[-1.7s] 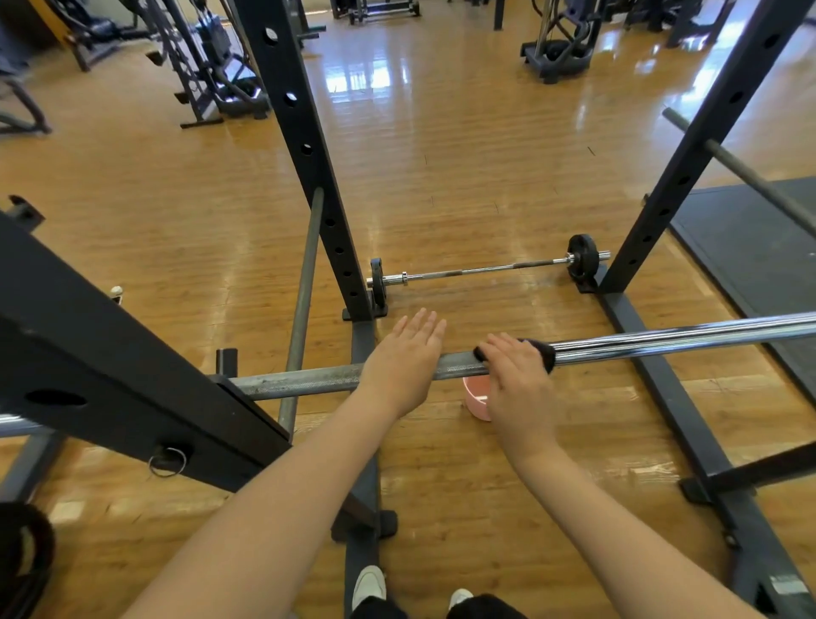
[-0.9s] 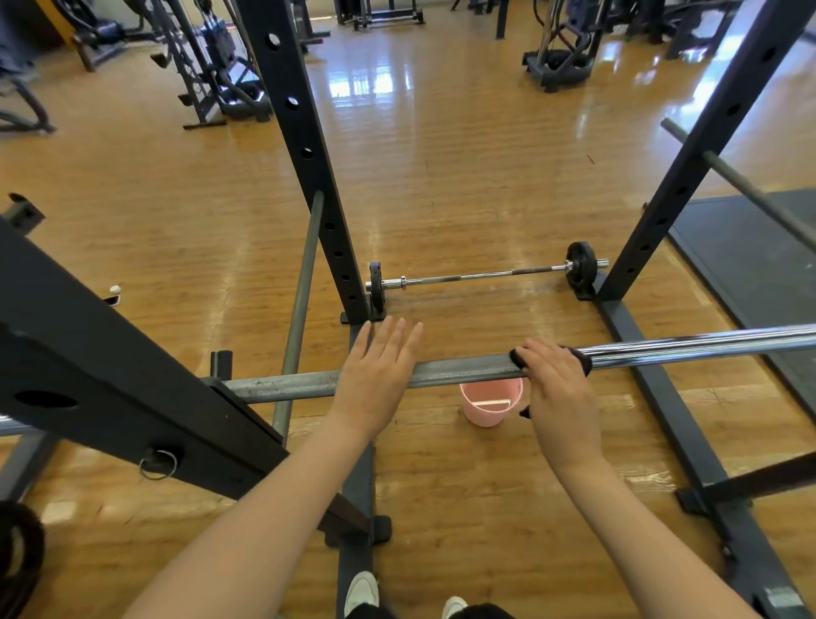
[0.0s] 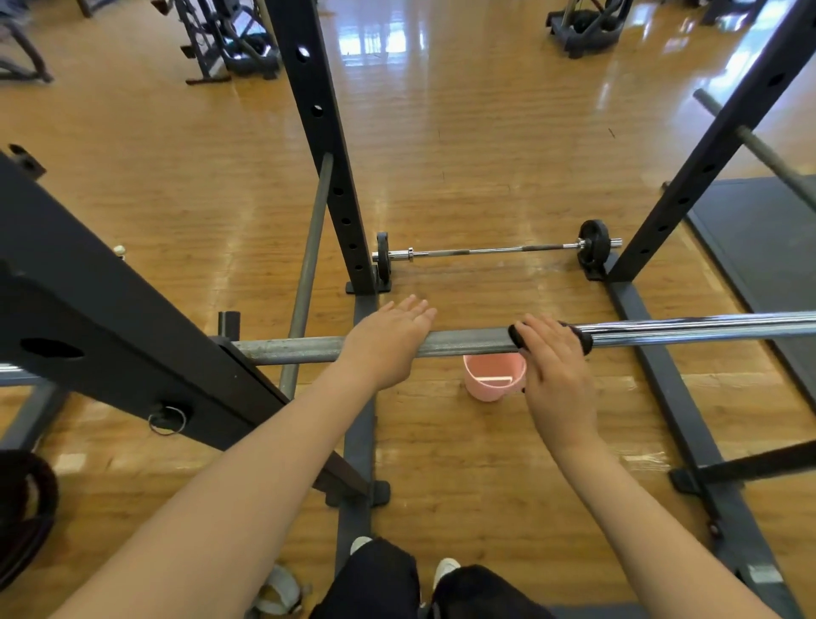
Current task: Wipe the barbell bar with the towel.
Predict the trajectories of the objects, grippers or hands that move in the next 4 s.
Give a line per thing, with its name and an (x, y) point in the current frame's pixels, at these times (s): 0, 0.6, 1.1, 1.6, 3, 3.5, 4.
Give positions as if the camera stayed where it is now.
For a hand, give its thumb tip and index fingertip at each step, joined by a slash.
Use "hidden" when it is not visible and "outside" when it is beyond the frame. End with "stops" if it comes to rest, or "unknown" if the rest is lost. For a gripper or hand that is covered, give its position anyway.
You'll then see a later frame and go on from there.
black and blue towel: (553, 337) (510, 339) (508, 338) (517, 334) (505, 336) stops
right hand: (527, 343)/(525, 324) (479, 345)/(471, 326) (472, 352)/(463, 328) (480, 346)/(474, 322) (469, 346)/(459, 324) stops

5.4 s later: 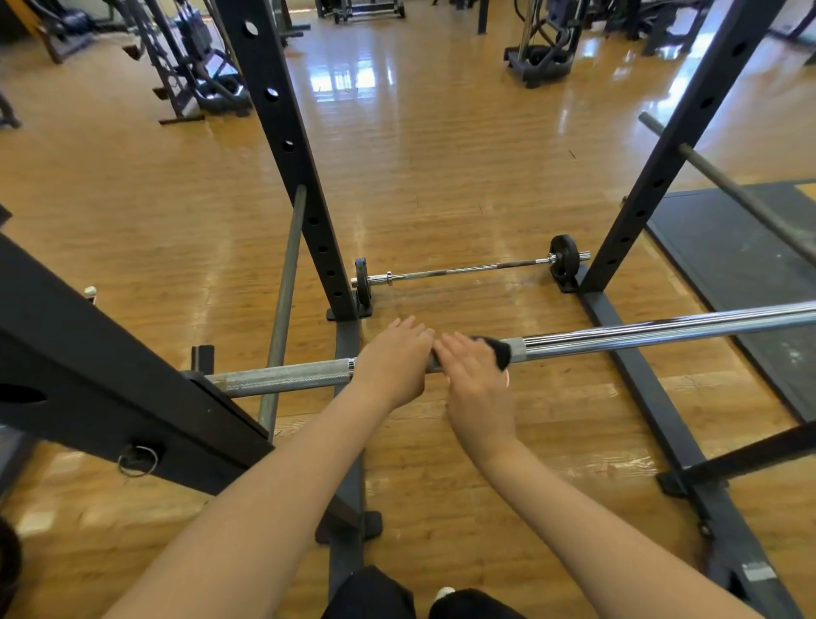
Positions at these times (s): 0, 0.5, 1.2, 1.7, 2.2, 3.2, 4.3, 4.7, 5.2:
black and blue towel: (482, 351) (493, 349) (506, 347) (492, 348) (514, 354) (508, 350) (501, 355) (452, 353) (474, 350)
left hand: (420, 352)/(437, 314) (396, 365)/(412, 333) (397, 357)/(423, 318) (400, 352)/(420, 312) (392, 358)/(427, 303) (396, 367)/(423, 313) (400, 362)/(424, 319) (404, 365)/(425, 330) (402, 357)/(424, 318)
right hand: (455, 364)/(445, 340) (462, 367)/(448, 342) (483, 364)/(468, 341) (467, 368)/(451, 347) (494, 360)/(482, 339) (481, 365)/(469, 343) (484, 371)/(485, 336) (425, 368)/(423, 342) (448, 360)/(438, 338)

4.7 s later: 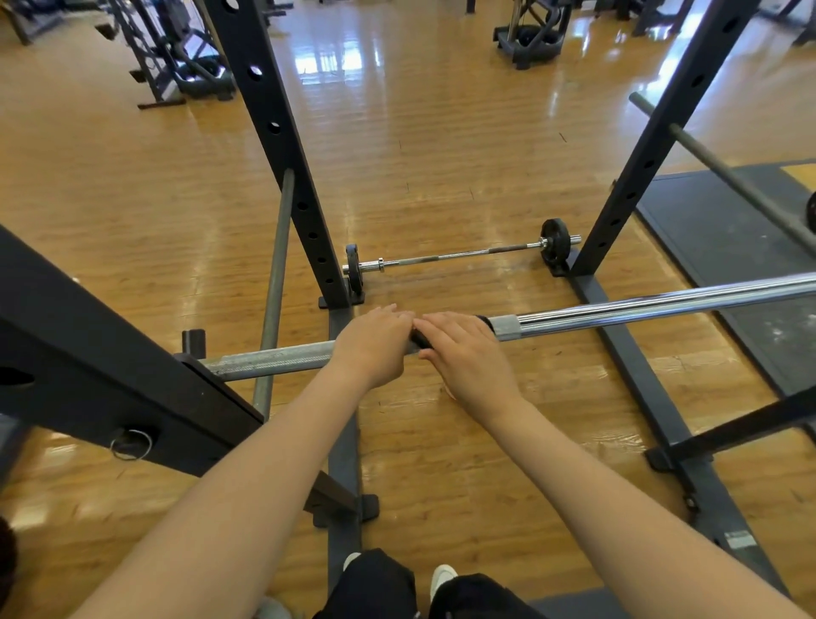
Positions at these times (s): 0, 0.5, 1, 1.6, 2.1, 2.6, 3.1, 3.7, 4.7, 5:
black and blue towel: (446, 332) (468, 328) (456, 329) (460, 320) (461, 319) (456, 326) (454, 326) (462, 293) (480, 365) (458, 349)
left hand: (398, 345)/(419, 310) (396, 337)/(417, 298) (395, 338)/(415, 302) (344, 359)/(361, 314) (279, 384)/(274, 316) (269, 357)/(295, 320) (277, 351)/(294, 306) (275, 353)/(291, 311) (265, 369)/(282, 333) (266, 374)/(281, 339)
right hand: (420, 347)/(418, 321) (442, 339)/(433, 318) (437, 333)/(447, 299) (438, 304)/(446, 316) (433, 304)/(460, 298) (436, 336)/(444, 318) (450, 321)/(445, 314) (461, 239)/(459, 251) (485, 342)/(480, 312) (461, 338)/(471, 303)

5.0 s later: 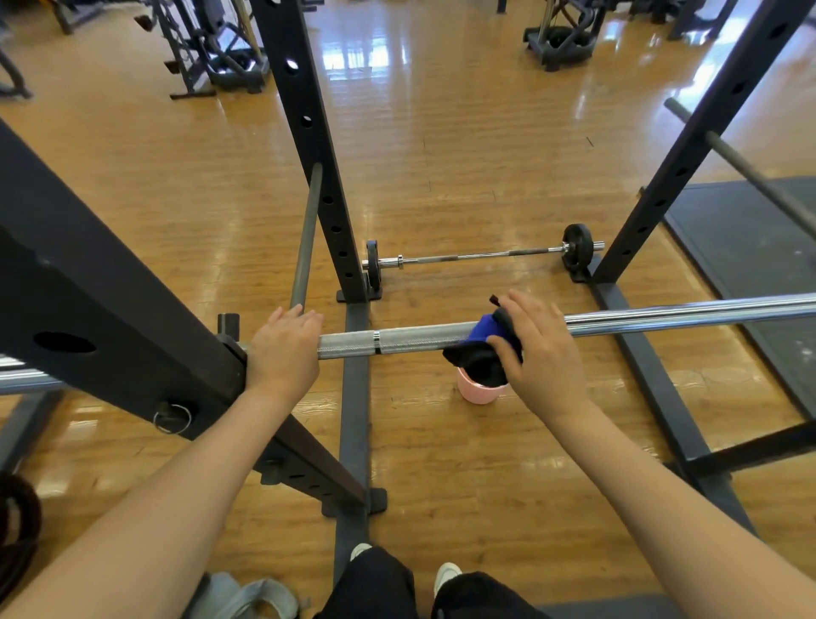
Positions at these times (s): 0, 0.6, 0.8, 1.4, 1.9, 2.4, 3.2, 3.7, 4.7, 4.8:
black and blue towel: (487, 347) (463, 345) (526, 341) (465, 348) (500, 345) (535, 343) (486, 349) (501, 348) (480, 344) (426, 352)
left hand: (295, 361)/(311, 328) (294, 362)/(309, 330) (297, 363)/(312, 309) (307, 345)/(340, 288) (309, 340)/(334, 283) (301, 351)/(320, 291) (308, 344)/(333, 288) (314, 339)/(328, 284) stops
right hand: (491, 336)/(502, 302) (470, 359)/(457, 320) (533, 348)/(527, 313) (474, 365)/(461, 321) (508, 362)/(498, 315) (542, 364)/(531, 315) (499, 364)/(485, 321) (507, 364)/(494, 314) (483, 349)/(473, 312) (436, 361)/(421, 319)

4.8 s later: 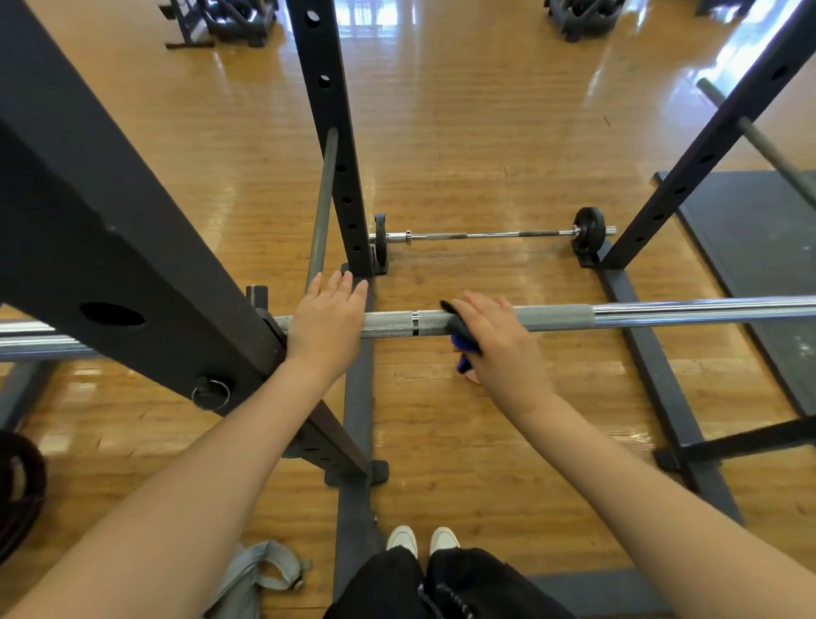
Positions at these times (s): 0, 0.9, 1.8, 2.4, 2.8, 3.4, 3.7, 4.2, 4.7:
black and blue towel: (463, 336) (523, 329) (465, 332) (454, 337) (525, 329) (481, 331) (531, 333) (511, 333) (496, 332)
left hand: (348, 315)/(363, 263) (348, 326)/(369, 299) (348, 317)/(365, 287) (338, 324)/(351, 278) (335, 323)/(362, 291) (343, 322)/(361, 265) (374, 326)/(357, 262) (371, 323)/(356, 268) (351, 321)/(362, 280)
right hand: (472, 345)/(461, 301) (522, 341)/(518, 298) (473, 346)/(466, 302) (459, 344)/(451, 307) (520, 331)/(523, 296) (486, 346)/(483, 303) (526, 337)/(534, 299) (509, 343)/(512, 302) (503, 339)/(503, 299)

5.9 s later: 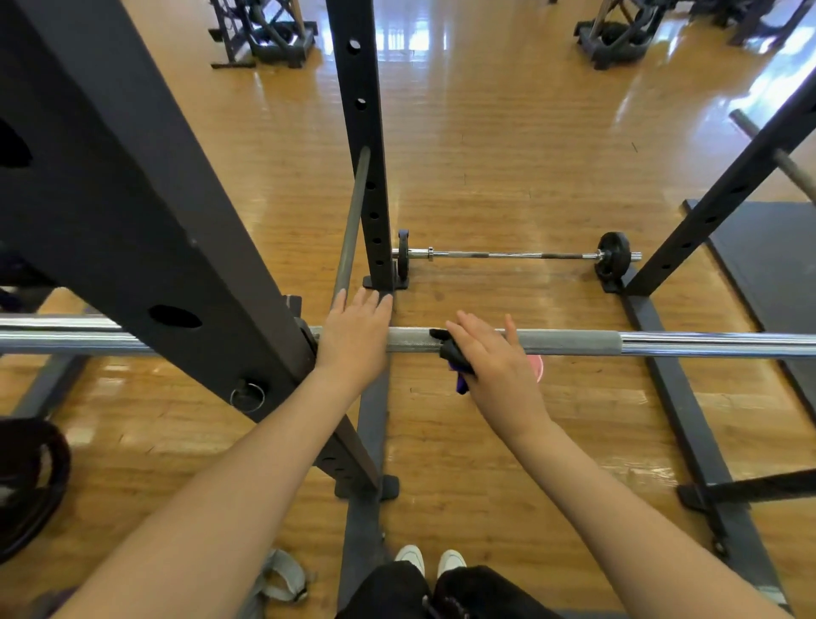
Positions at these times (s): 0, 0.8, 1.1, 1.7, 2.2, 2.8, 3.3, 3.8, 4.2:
black and blue towel: (455, 356) (385, 351) (409, 349) (360, 346) (355, 345) (347, 345) (373, 343) (370, 332) (347, 339)
long steel barbell bar: (569, 342) (559, 342) (550, 341) (536, 340) (538, 342) (544, 333) (519, 343) (519, 345) (501, 341)
left hand: (377, 330)/(389, 280) (372, 338)/(366, 276) (363, 372)/(338, 312) (367, 393)/(333, 335) (368, 395)/(330, 340) (365, 398)/(336, 342) (370, 418)/(340, 373) (366, 392)/(337, 360) (375, 388)/(331, 366)
right hand: (471, 372)/(458, 323) (399, 373)/(385, 323) (420, 375)/(408, 326) (367, 344)/(350, 313) (358, 342)/(339, 332) (342, 362)/(319, 329) (349, 352)/(320, 319) (350, 336)/(327, 314) (336, 337)/(311, 330)

